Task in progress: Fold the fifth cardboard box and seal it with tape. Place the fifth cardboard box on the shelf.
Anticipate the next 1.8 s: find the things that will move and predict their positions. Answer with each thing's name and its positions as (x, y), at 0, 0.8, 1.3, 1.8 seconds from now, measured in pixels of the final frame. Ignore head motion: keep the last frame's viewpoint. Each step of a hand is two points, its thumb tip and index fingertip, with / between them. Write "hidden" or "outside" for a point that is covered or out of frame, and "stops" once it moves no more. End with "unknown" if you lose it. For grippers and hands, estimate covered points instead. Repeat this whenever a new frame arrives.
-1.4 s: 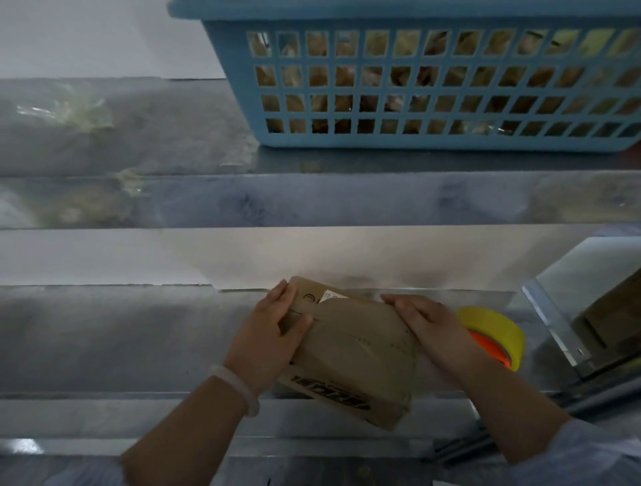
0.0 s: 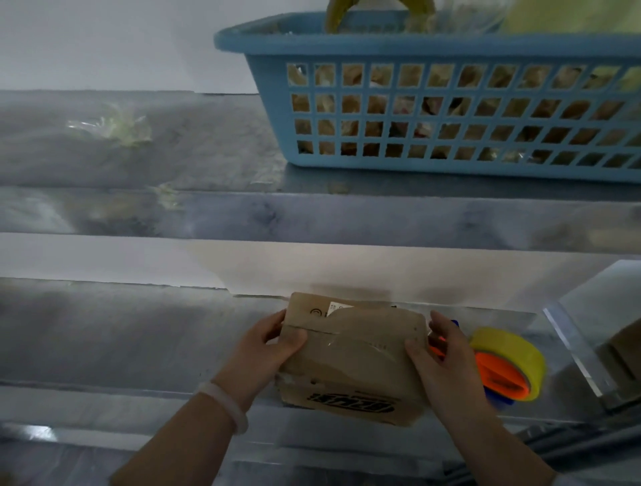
small taped cardboard box with black logo: (353, 359) outside outside outside
left hand: (305, 329)/(303, 310) outside outside outside
right hand: (407, 338)/(427, 309) (51, 347)/(59, 311) outside outside

